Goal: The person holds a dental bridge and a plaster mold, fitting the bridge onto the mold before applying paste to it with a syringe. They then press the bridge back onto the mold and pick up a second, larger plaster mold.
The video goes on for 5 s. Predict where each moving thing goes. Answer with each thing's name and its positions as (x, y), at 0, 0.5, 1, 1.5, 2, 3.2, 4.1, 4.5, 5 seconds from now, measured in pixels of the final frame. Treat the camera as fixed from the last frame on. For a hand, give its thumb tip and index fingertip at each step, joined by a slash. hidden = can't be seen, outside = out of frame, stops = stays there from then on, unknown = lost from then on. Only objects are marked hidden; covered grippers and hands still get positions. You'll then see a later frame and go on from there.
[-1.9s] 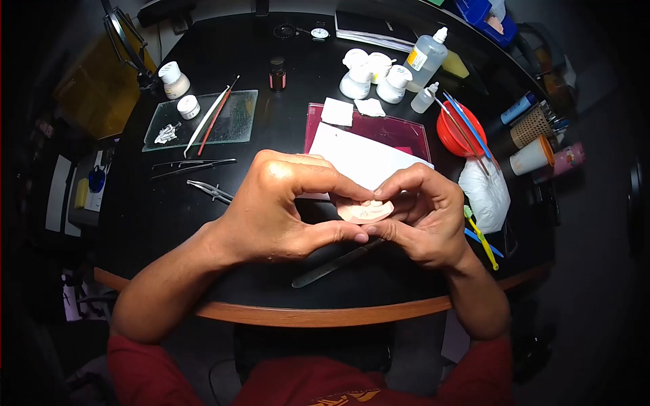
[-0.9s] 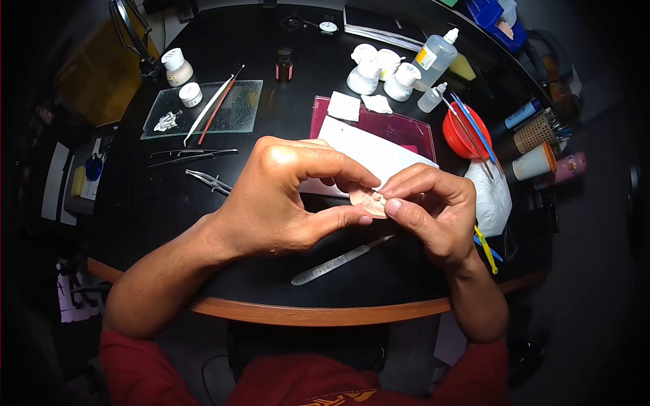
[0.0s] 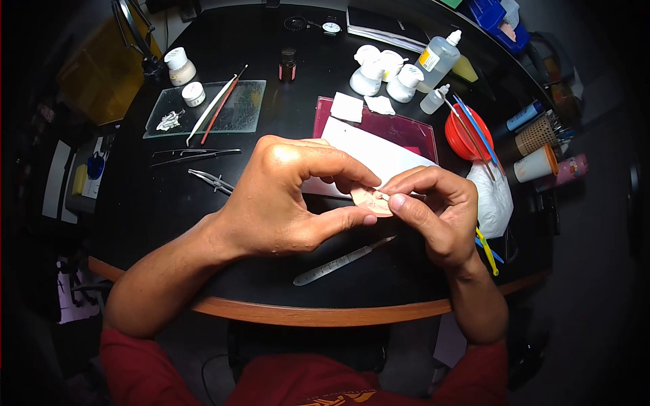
small beige plaster dental mold: (372, 202) (372, 208) (373, 209) (373, 209) (373, 208) (374, 208) (373, 193) (371, 182) (371, 183)
small white dental bridge (crown): (381, 195) (391, 187) stops
left hand: (366, 220)/(369, 185) (362, 225)/(379, 187) (364, 226)/(382, 187) (365, 227)/(382, 188) (365, 224)/(384, 186) (365, 223)/(379, 187) (366, 212)/(368, 165) (360, 194)/(367, 156) (359, 195)/(369, 156)
right hand: (396, 200)/(393, 194) (407, 184)/(397, 180) (407, 181)/(396, 178) (407, 179)/(393, 178) (404, 187)/(394, 179) (401, 191)/(393, 185) (404, 192)/(400, 184) (409, 188)/(401, 177) (407, 194)/(400, 184)

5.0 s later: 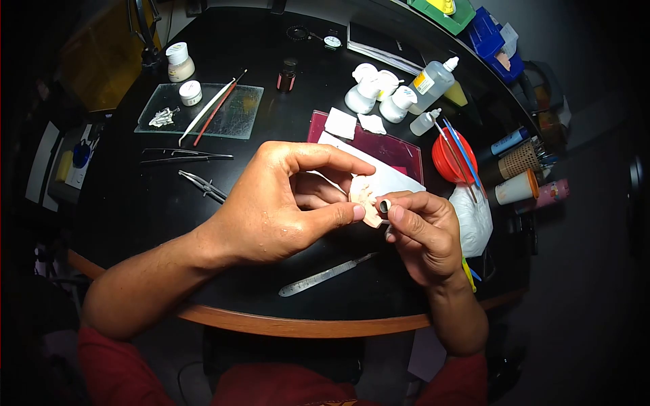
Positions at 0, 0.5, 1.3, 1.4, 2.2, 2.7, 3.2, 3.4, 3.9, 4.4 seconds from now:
small beige plaster dental mold: (365, 201) (365, 201) (365, 201) (366, 202) (366, 204) (364, 205) (363, 208) (365, 210) (364, 213) (367, 216)
left hand: (353, 212)/(364, 175) (356, 214)/(365, 175) (360, 217)/(367, 175) (360, 217)/(367, 175) (358, 219)/(367, 178) (360, 223)/(367, 181) (360, 223)/(362, 188) (359, 223)/(359, 188) (362, 229)/(367, 194) (362, 235)/(366, 196)
right hand: (397, 213)/(391, 203) (396, 216)/(390, 203) (395, 213)/(390, 202) (396, 213)/(390, 204) (395, 215)/(389, 208) (383, 221)/(379, 213) (379, 232)/(382, 213) (375, 233)/(383, 209) (383, 228)/(381, 219) (383, 236)/(385, 222)

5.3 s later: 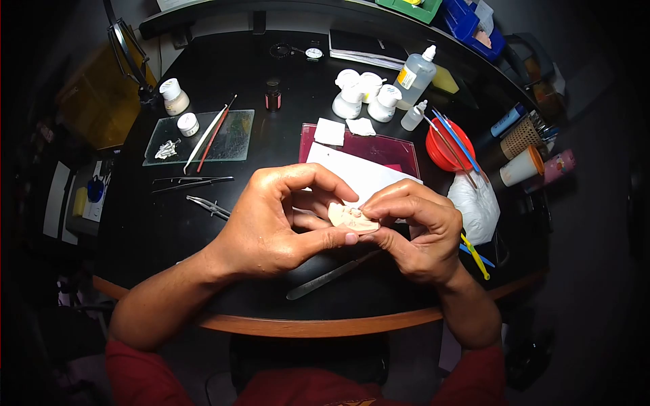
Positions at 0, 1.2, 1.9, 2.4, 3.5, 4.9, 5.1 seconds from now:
small beige plaster dental mold: (352, 220) (347, 230) (361, 222) (363, 227) (359, 226) (358, 225) (358, 221)
left hand: (350, 237)/(348, 202) (345, 249)/(352, 221) (355, 244)/(355, 213) (345, 228)/(349, 224) (348, 224)/(347, 217) (348, 226)/(349, 222) (349, 227)/(350, 222)
right hand: (367, 232)/(370, 216) (363, 240)/(369, 190) (373, 233)/(373, 203) (378, 233)/(363, 201) stops

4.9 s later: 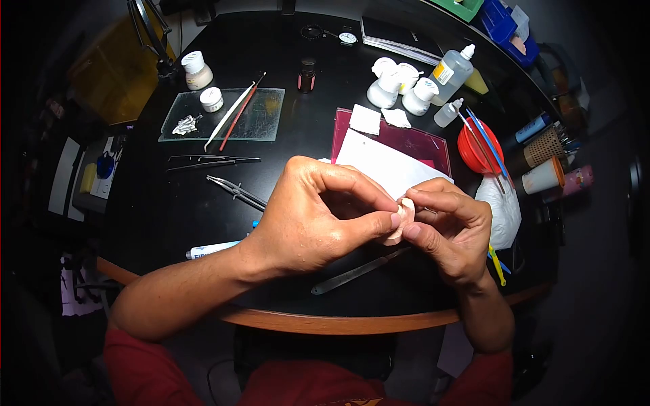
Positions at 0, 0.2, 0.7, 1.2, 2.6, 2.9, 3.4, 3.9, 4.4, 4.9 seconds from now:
small beige plaster dental mold: (402, 221) (403, 217) (403, 218) (405, 216) (402, 223) (402, 223) (392, 212) (393, 223) stops
small white dental bridge (crown): hidden hidden hidden (401, 208) hidden hidden (402, 219) (406, 232) stops
left hand: (392, 223)/(394, 218) (394, 223)/(396, 218) (391, 221)/(392, 217) (396, 220)/(395, 213) (391, 222)/(394, 214) (393, 222)/(394, 217) (394, 224)/(393, 170) (389, 232)/(400, 162) (392, 231)/(402, 161) (389, 234)/(401, 167)
right hand: (409, 230)/(408, 197) (408, 228)/(409, 196) (408, 228)/(409, 196) (409, 226)/(412, 194) (408, 231)/(408, 193) (408, 231)/(409, 195) (403, 229)/(416, 215) (408, 230)/(421, 229) (411, 230)/(427, 221) (409, 230)/(423, 224)

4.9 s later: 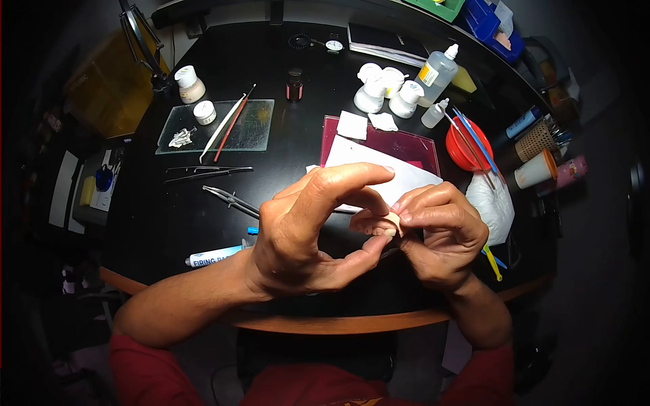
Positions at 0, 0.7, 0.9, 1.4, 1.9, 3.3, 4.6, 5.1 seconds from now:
small beige plaster dental mold: (376, 222) (394, 211) (384, 222) stops
small white dental bridge (crown): (389, 231) (387, 211) stops
left hand: (374, 234)/(379, 169) (379, 216)/(377, 213) (376, 213)/(375, 215) (377, 214)/(378, 216) stops
right hand: (395, 229)/(406, 222) (388, 227)/(391, 199) (387, 228)/(388, 204) (390, 231)/(391, 207) (394, 228)/(394, 205) (399, 227)/(394, 207) (394, 221)/(384, 199) (394, 217)/(379, 199)

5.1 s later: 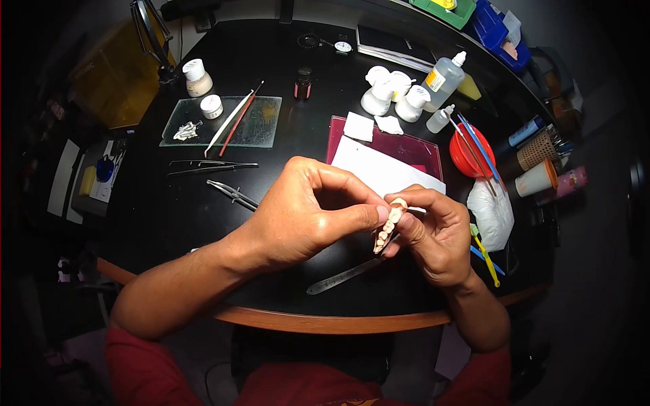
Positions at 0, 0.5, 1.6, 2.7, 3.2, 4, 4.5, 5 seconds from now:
small beige plaster dental mold: (389, 227) (380, 217) (331, 148) (289, 144) (287, 160) (326, 140) (336, 147) (364, 135)
small white dental bridge (crown): (395, 215) (389, 209) (339, 143) hidden hidden hidden hidden hidden
left hand: (382, 217)/(386, 213) (388, 238)/(382, 207) (327, 155)/(336, 128) (290, 150)/(280, 131) (282, 168)/(284, 145) (323, 138)/(303, 109) (337, 158)/(337, 121) (257, 133)/(261, 124)

